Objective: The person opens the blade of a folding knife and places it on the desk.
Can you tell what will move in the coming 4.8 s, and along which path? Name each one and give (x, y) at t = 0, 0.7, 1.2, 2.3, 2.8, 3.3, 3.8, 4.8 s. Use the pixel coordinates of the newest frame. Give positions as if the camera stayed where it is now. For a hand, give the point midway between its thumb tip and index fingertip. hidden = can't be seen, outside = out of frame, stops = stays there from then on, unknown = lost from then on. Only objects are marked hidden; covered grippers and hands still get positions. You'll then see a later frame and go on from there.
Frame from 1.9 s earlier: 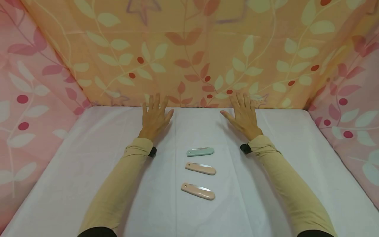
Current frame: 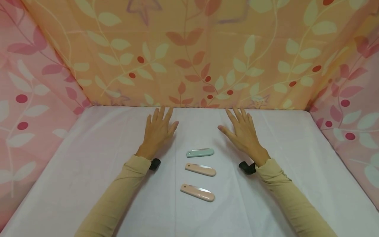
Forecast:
left hand: (173, 115) (182, 124) (187, 133) (193, 152) (193, 155) (193, 157) (194, 154) (197, 151)
right hand: (223, 119) (219, 127) (216, 135) (211, 153) (211, 154) (211, 154) (211, 148) (208, 147)

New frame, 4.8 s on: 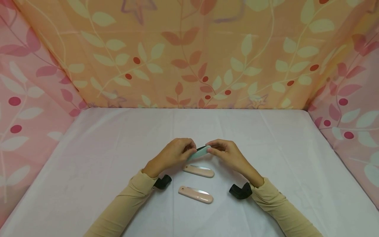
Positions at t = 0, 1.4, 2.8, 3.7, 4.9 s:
left hand: (195, 153) (198, 153) (192, 144) (194, 147) (197, 151)

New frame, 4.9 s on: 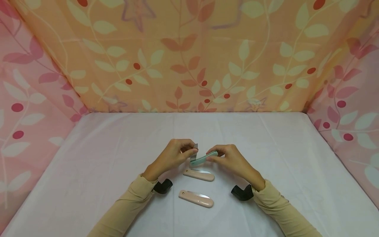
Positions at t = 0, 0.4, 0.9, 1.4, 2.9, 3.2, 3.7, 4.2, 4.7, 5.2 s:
mint green folding knife: (202, 159) (202, 159) (204, 155) (206, 150) (209, 137) (208, 138) (206, 141) stops
left hand: (197, 154) (196, 153) (192, 147) (187, 145) (184, 138) (183, 137) stops
right hand: (206, 159) (207, 157) (210, 152) (214, 148) (221, 136) (219, 138) (216, 143) (214, 148) (212, 149) (217, 145)

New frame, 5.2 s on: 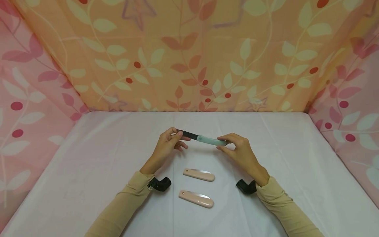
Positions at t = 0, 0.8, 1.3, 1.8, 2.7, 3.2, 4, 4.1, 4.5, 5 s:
mint green folding knife: (205, 140) (208, 136) (208, 131) stops
left hand: (181, 136) (182, 127) (184, 124) (185, 123) (186, 125) (186, 130) (192, 144) (193, 146) (193, 154) (195, 163)
right hand: (217, 145) (219, 140) (221, 135) (221, 131) (220, 131) (222, 133) (217, 157) (216, 159) (213, 167) (211, 175)

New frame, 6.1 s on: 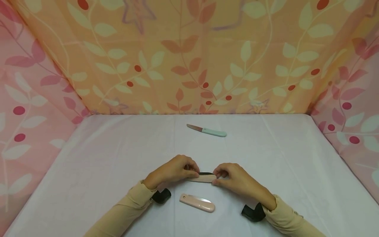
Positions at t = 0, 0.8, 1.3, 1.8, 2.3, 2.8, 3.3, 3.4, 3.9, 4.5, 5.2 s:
left hand: (198, 177) (200, 172) (202, 173) (202, 169) (200, 166) (201, 164) (203, 167) (203, 167) (201, 165) (198, 161) (198, 162)
right hand: (212, 181) (211, 171) (210, 171) (210, 172) (211, 171) (211, 170) (210, 173) (210, 173) stops

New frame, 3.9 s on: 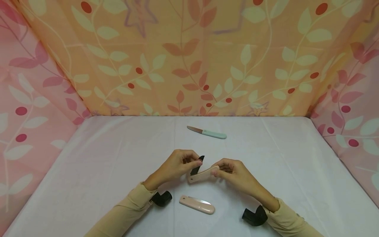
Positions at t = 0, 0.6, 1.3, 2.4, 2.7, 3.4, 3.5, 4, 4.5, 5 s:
pale pink folding knife: (203, 174) (203, 173) (203, 174) (204, 176) (205, 174) (209, 167) (210, 165) (212, 160) (213, 155) (213, 152)
left hand: (201, 166) (198, 162) (198, 163) (197, 163) (196, 162) (193, 157) (193, 156) (191, 153) stops
right hand: (211, 172) (213, 170) (212, 172) (213, 173) (214, 171) (219, 164) (220, 163) (224, 158) (227, 153) (230, 150)

